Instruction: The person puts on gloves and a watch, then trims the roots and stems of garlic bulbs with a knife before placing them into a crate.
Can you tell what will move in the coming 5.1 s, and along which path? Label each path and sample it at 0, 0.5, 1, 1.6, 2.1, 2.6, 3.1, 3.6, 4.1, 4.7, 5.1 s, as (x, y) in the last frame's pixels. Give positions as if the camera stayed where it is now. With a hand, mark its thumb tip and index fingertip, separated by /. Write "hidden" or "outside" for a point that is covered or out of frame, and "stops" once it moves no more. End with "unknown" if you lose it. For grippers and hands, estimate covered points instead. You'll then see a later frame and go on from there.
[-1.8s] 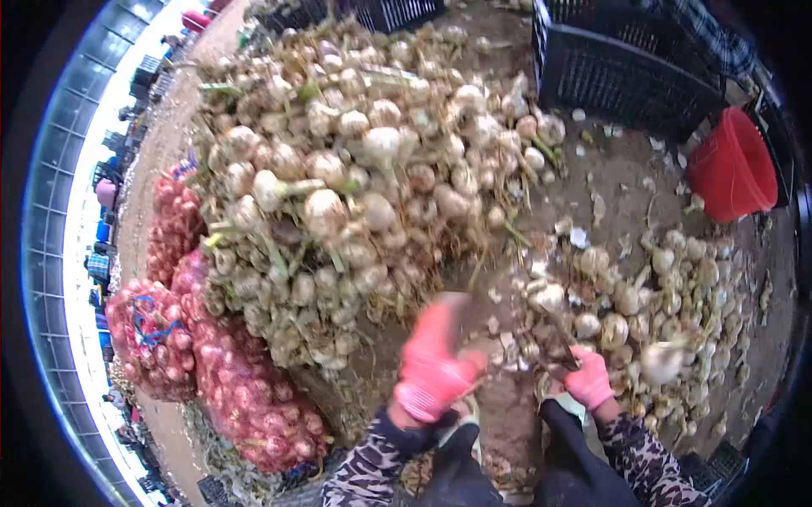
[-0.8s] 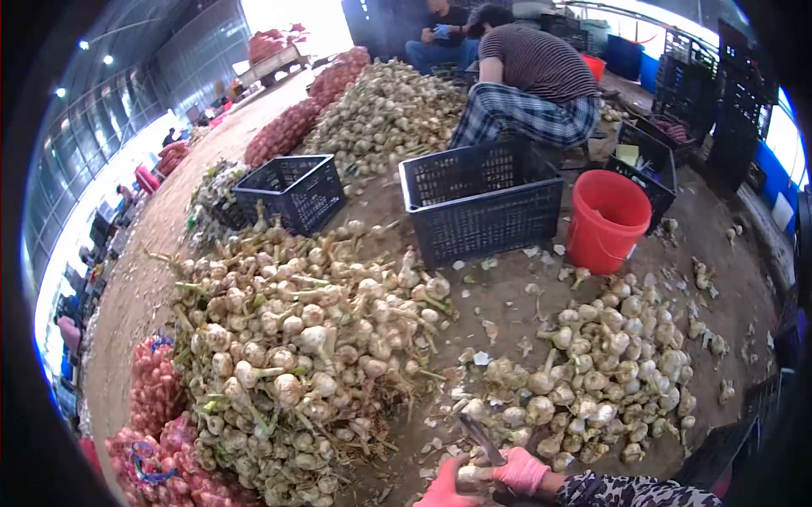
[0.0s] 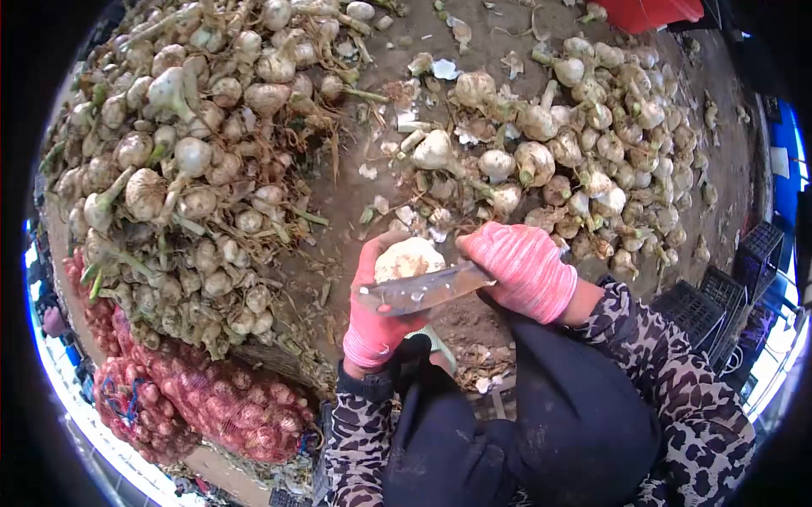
curved steel knife: (429, 289) (423, 319) (433, 202) (455, 221) (480, 176) (408, 271) (426, 332) (422, 216) (468, 188) (463, 221) (433, 262)
garlic bulb: (409, 264) (412, 287) (423, 277) (380, 289) hidden hidden hidden hidden hidden hidden hidden
garlic bulb: hidden hidden hidden hidden hidden (378, 258) (427, 303) (425, 272) (402, 281) hidden hidden
garlic bulb: hidden hidden hidden hidden hidden (354, 274) (354, 274) (354, 274) (354, 274) (361, 266) (398, 286)
left hand: (444, 301)/(405, 239) (456, 320)/(426, 268) (453, 311)/(394, 240) (390, 295)/(377, 268) (271, 214)/(230, 212) (402, 278)/(368, 236) (466, 339)/(431, 291) (432, 293)/(389, 242) (423, 307)/(401, 258) (363, 260)/(367, 277) (416, 310)/(397, 257)
right hand: (480, 276)/(471, 249) (465, 262)/(461, 250) (436, 284)/(431, 269) (478, 236)/(466, 219) (479, 219)/(482, 202) (454, 270)/(440, 237) (469, 289)/(461, 268) (431, 291)/(419, 259) (479, 237)/(477, 219) (460, 253)/(461, 234) (436, 298)/(423, 266)

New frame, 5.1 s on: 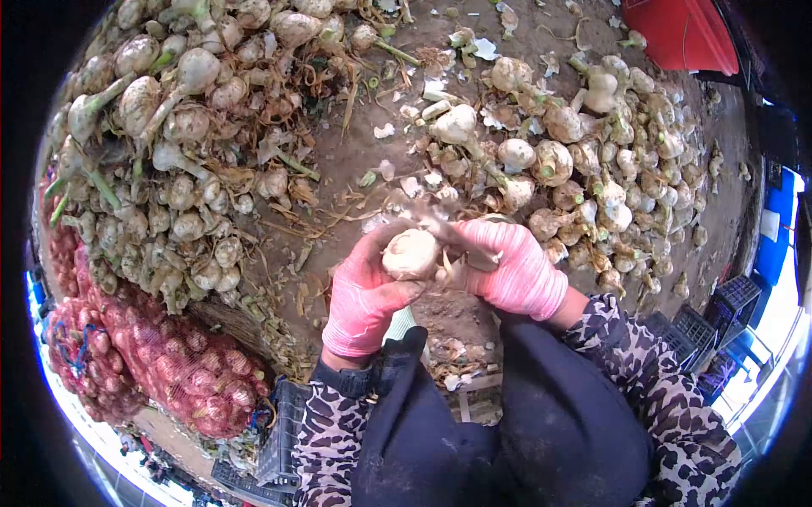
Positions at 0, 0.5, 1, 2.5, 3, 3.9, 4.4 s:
curved steel knife: (450, 236) (409, 300) (421, 256) (483, 181) (410, 321) (401, 286) (439, 173)
garlic bulb: (411, 255) (404, 267) (419, 290) hidden hidden hidden hidden
garlic bulb: (273, 183) (273, 183) (273, 183) (315, 176) (426, 280) (409, 252) (423, 251)
left hand: (425, 287)/(407, 224) (434, 307)/(408, 243) (444, 322)/(428, 266) (337, 181)/(304, 165) (463, 324)/(427, 252) (446, 292)/(386, 225) (442, 280)/(390, 215)
right hand: (447, 277)/(437, 238) (475, 280)/(454, 249) (471, 241)/(464, 221) (468, 199)/(466, 177) (465, 278)/(460, 252) (462, 272)/(449, 244) (434, 257)/(425, 236)

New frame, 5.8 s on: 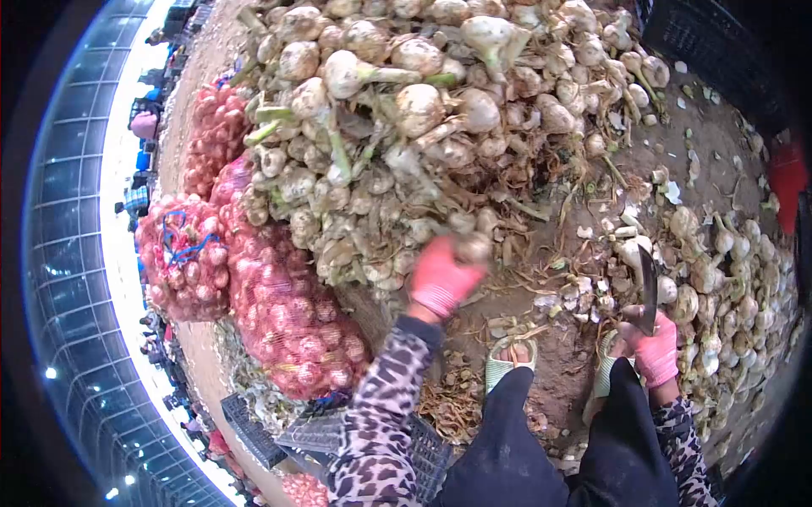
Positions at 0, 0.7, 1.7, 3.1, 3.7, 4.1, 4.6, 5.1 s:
curved steel knife: (648, 289) (568, 383) (573, 336) (635, 301) (580, 342) (645, 287) (654, 279) (636, 312)
garlic bulb: (472, 248) (583, 363) (563, 342) hidden hidden hidden hidden hidden
garlic bulb: hidden (511, 279) (511, 279) (585, 404) (569, 328) (723, 346) hidden hidden
garlic bulb: hidden (495, 218) (495, 218) (495, 218) (495, 218) (495, 218) (521, 270) (606, 353)
left hand: (479, 261)/(452, 234) (591, 391)/(594, 350) (565, 347)/(569, 336) (597, 407)/(604, 361) (577, 337)/(576, 318) (593, 314)/(599, 287) (523, 278)/(520, 256) (602, 381)/(606, 313)
right hand: (622, 327)/(627, 315) (599, 376)/(605, 355) (613, 345)/(610, 324) (631, 339)/(635, 330) (604, 347)/(609, 323) (629, 320)/(634, 309) (630, 317)/(634, 307) (610, 366)/(604, 345)

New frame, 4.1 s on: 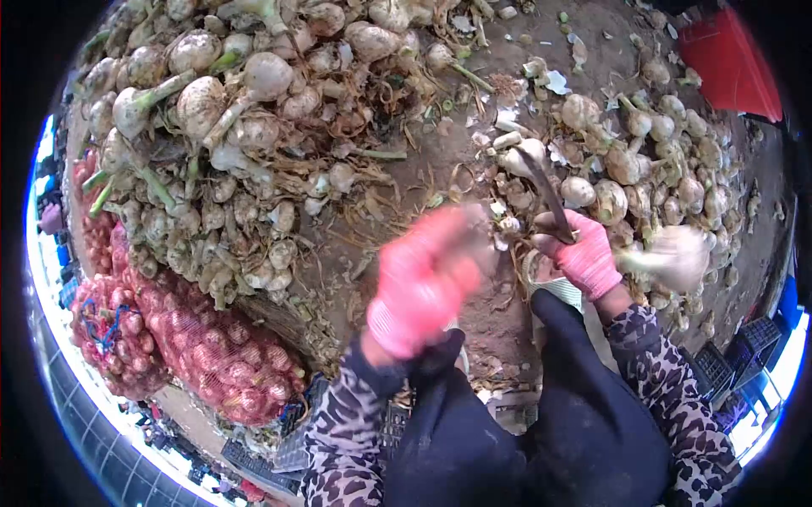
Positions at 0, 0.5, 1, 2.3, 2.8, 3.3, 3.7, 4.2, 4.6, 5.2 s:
curved steel knife: (548, 196) (556, 185) (536, 236) (540, 215) (552, 211) (558, 209) (463, 319) (518, 215) (472, 281) (589, 182)
garlic bulb: (341, 176) (392, 223) (512, 297) (500, 273) (453, 284) hidden hidden hidden hidden hidden
garlic bulb: hidden (376, 193) (376, 193) (376, 193) (376, 193) (401, 195) (496, 281) (501, 298) (456, 275) hidden
left hand: (465, 260)/(466, 222) (399, 231)/(385, 208) (519, 330)/(494, 247) (507, 298)/(474, 238) (474, 288)/(473, 261) (425, 207)/(391, 197) (523, 313)/(501, 256) (519, 324)/(486, 255) (461, 279)/(453, 254) (341, 215)/(333, 187)
right hand: (539, 241)/(543, 226) (538, 238)/(540, 224) (518, 313)/(508, 285) (514, 296)/(507, 262) (547, 252)/(544, 236) (539, 233)/(542, 217) (527, 308)/(521, 279) (515, 297)/(509, 280) (513, 290)/(499, 246) (564, 230)/(565, 211)

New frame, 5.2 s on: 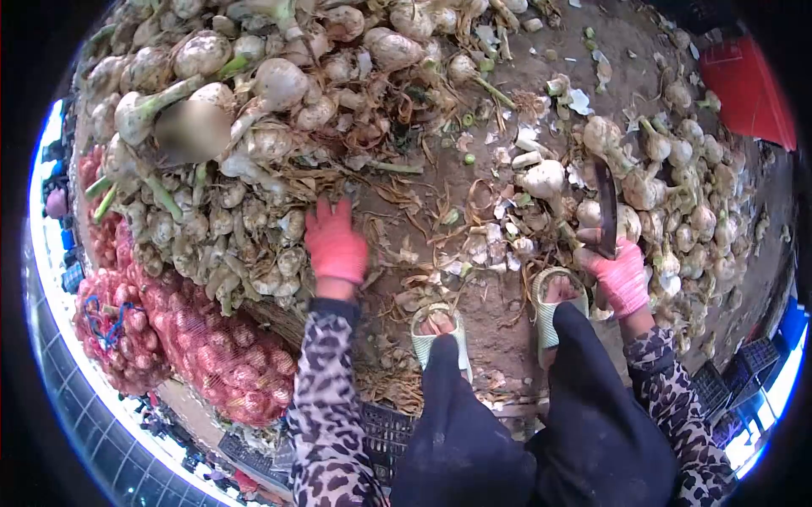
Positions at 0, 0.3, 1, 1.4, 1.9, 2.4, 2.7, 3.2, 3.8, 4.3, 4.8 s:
curved steel knife: (606, 210) (606, 199) (672, 301) (724, 364) (721, 467) (718, 458) (713, 487) hidden hidden hidden hidden
dark plastic crate with scraps: (381, 441) (381, 441) (381, 441) (381, 441) (348, 497) (340, 474) (337, 461) (328, 461) (330, 431) (322, 416) (318, 461)
handful of garlic stalks and scraps: (374, 166) (374, 163) (410, 260) outside hidden hidden hidden hidden hidden hidden hidden
left hand: (353, 228)/(347, 198) (377, 166)/(350, 157) (394, 262)/(376, 238) outside/(257, 501) (411, 506)/(385, 494) (372, 498)/(348, 492) (305, 468)/(281, 465) (286, 471)/(277, 469) (334, 484)/(332, 490) (362, 461)/(359, 462) (291, 499)/(288, 494)
right hand: (578, 257)/(581, 237) (578, 253)/(578, 232) (628, 336)/(630, 317) (676, 382)/(683, 362) (680, 472)/(694, 454) (673, 456)/(686, 441) (664, 483)/(684, 464) (669, 497)/(689, 475) (677, 497)/(693, 479) (678, 501)/(693, 487) outside/(678, 506)

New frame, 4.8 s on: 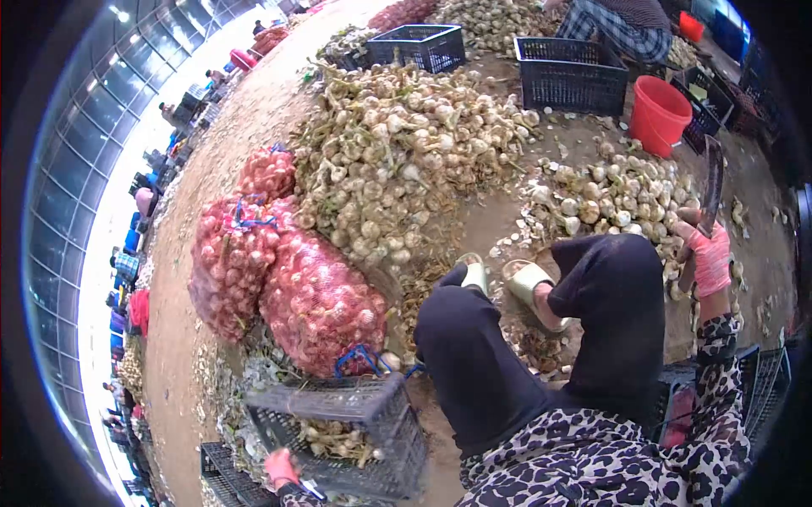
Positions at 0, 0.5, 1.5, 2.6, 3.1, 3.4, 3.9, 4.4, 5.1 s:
curved steel knife: (712, 188) (723, 198) (598, 151) (513, 188) (491, 215) (468, 234) (473, 235) (510, 192) (543, 218)
dark plastic crate with scraps: (340, 433) (330, 316) stops
garlic bulb: hidden hidden hidden (391, 225) (444, 216) (469, 226) (483, 221) (494, 215) (491, 220)
left hand: (282, 450)/(280, 449) (552, 326)/(550, 319) (507, 278)/(504, 281) (388, 237)/(377, 224) (444, 221)/(439, 213) (469, 234)/(469, 216) (494, 233)/(486, 216) (503, 223)/(496, 208) (493, 222)/(491, 220)
right hand: (681, 225)/(682, 215) (696, 225)/(696, 218) (576, 180)/(580, 180) (502, 211)/(506, 211) (482, 222)/(481, 216) (499, 235)/(488, 223) (505, 237)/(498, 225) (503, 208)/(503, 213) (533, 237)/(535, 233)

